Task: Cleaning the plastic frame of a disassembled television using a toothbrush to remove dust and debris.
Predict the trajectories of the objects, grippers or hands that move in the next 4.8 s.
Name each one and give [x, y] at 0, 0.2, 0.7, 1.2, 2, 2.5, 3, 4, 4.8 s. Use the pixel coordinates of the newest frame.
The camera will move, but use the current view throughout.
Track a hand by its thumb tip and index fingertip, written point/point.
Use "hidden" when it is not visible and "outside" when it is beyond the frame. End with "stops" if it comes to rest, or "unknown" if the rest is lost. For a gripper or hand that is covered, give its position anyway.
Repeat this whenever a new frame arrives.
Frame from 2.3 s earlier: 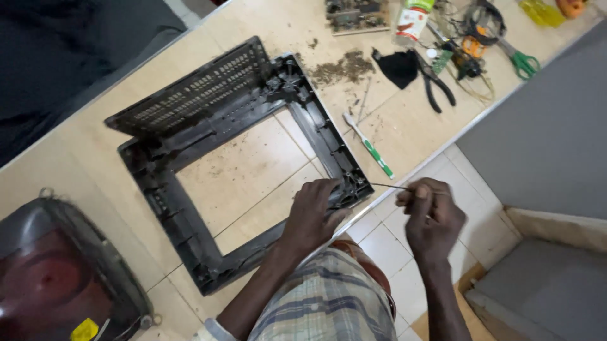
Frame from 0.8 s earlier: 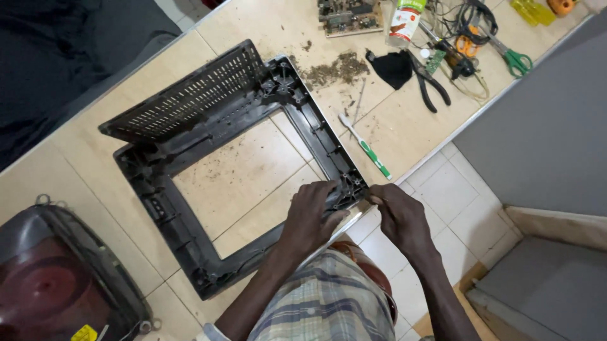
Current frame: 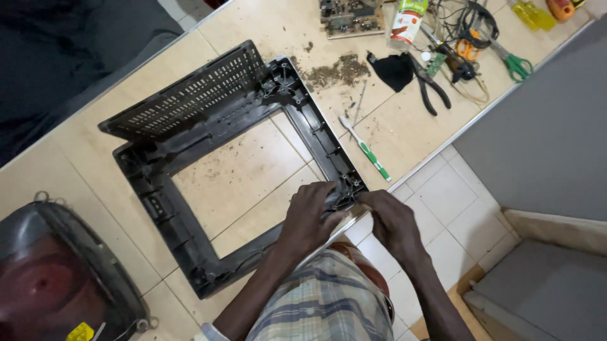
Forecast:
thin metal pick tool: [355, 207] [373, 197] [376, 193] [369, 199] [382, 201] [376, 195] [373, 196] [377, 188] [365, 194]
right hand: [370, 206]/[355, 201] [386, 211]/[378, 207] [388, 189]/[380, 192] [378, 204]/[371, 207] [405, 191]/[391, 196] [393, 189]/[383, 194] [391, 186]/[379, 193] [400, 185]/[388, 191] [376, 186]/[367, 190]

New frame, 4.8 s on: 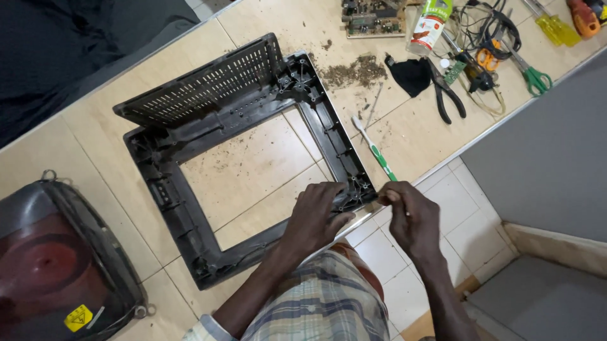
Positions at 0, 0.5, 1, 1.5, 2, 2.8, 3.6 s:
thin metal pick tool: [377, 198] [365, 207] [370, 202] [368, 203] [386, 197] [410, 184] [332, 240]
left hand: [352, 217]/[345, 186] [351, 214]/[344, 184] [355, 217]/[347, 185] [353, 217]/[348, 188] [354, 217]/[348, 188] [354, 216]/[347, 183] [160, 242]/[146, 231]
right hand: [389, 191]/[379, 194] [377, 207]/[367, 207] [383, 197]/[373, 199] [373, 204]/[368, 204] [402, 200]/[390, 203] [459, 209]/[423, 203] [318, 239]/[308, 245]

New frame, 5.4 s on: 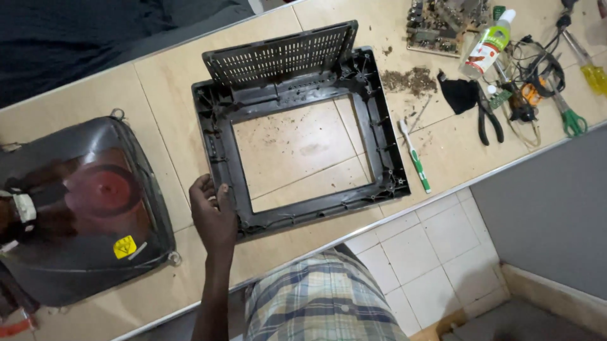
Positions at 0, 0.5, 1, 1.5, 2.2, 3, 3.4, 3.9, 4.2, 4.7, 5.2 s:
thin metal pick tool: hidden hidden hidden [414, 195] [402, 192] [403, 190] [408, 190] [409, 191] [413, 191] [408, 193] [408, 195]
left hand: [221, 189]/[204, 180] [219, 186]/[201, 176] [223, 185]/[200, 175] [373, 210]/[368, 170] [384, 203]/[385, 177] [383, 202]/[385, 176] [385, 202]/[384, 176] [382, 201]/[383, 177] [380, 205]/[383, 177] stops

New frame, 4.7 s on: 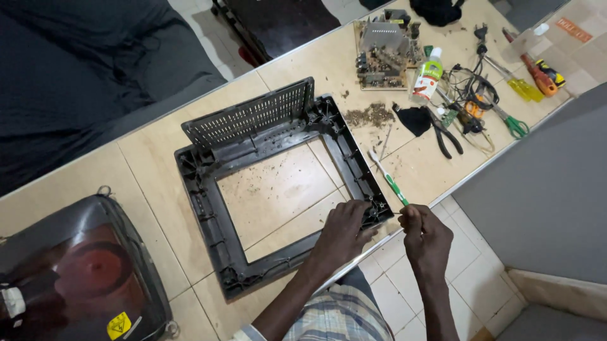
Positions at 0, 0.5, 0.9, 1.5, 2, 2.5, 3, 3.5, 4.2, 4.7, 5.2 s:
plastic television front frame: [284, 194] [284, 194] [284, 194] [284, 194] [279, 188] [283, 188] [352, 150] [343, 150] [317, 152] [325, 152] [316, 149]
thin metal pick tool: [396, 213] [396, 216] [390, 220] [397, 216] [391, 214] [401, 206] [450, 258] hidden hidden hidden hidden
left hand: [376, 231]/[371, 205] [375, 233]/[371, 206] [376, 233]/[372, 206] [309, 171]/[300, 143] [223, 111]/[209, 104] [220, 119]/[209, 123] [233, 145]/[238, 163] [292, 182]/[288, 173] [231, 160]/[236, 158] [242, 160]/[241, 150] [230, 168]/[228, 156]
right hand: [414, 206]/[400, 212] [409, 217]/[399, 215] [398, 221]/[391, 214] [408, 217]/[400, 210] [399, 216]/[393, 210] [424, 209]/[415, 206] [477, 199]/[447, 188] [352, 240]/[337, 165] [345, 237]/[324, 208] [358, 233]/[339, 208] [355, 228]/[340, 210]

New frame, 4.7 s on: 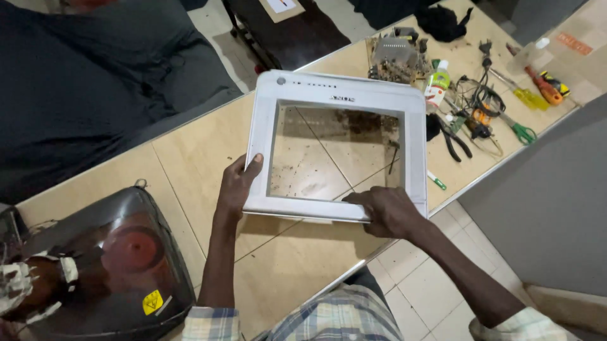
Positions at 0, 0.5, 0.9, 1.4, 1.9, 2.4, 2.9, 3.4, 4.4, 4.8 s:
plastic television front frame: [336, 152] [327, 149] [328, 144] [423, 115] [383, 134] [340, 168] [325, 178] [321, 175] [322, 180] [322, 181]
thin metal pick tool: hidden hidden hidden hidden hidden [428, 235] [430, 208] [433, 175] [385, 103] [382, 109]
left hand: [262, 154]/[260, 149] [252, 162]/[249, 154] [216, 154]/[243, 149] [261, 158]/[258, 147] [269, 167]/[272, 183] [251, 193]/[249, 205] [245, 196]/[240, 212] [261, 143]/[238, 133] [259, 134]/[261, 106] [259, 133]/[263, 108]
right hand: [366, 228]/[348, 205] [364, 224]/[349, 207] [376, 224]/[351, 200] [524, 172]/[487, 118] [469, 176]/[429, 141] [407, 195]/[400, 181] [392, 204]/[387, 193] [452, 156]/[431, 178] [402, 92]/[392, 98] [387, 98]/[383, 107]

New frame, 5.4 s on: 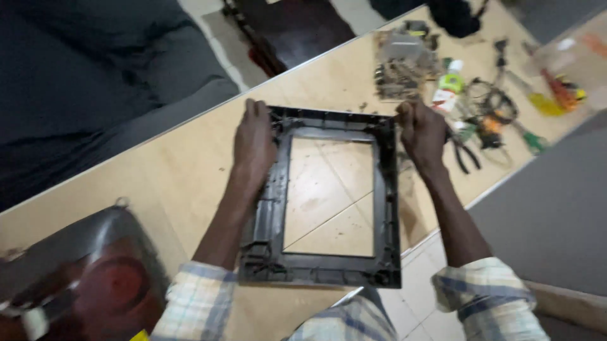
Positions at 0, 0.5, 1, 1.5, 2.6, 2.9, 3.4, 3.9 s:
thin metal pick tool: [395, 117] [389, 119] [387, 122] hidden [383, 122] [383, 122] [382, 122] [376, 123]
right hand: [404, 108]/[399, 116] [395, 110]/[393, 115] [395, 108]/[391, 114] [407, 105]/[401, 111] [389, 111]/[386, 116] [401, 97]/[395, 107] [393, 102]/[387, 110] [385, 103]/[381, 118]

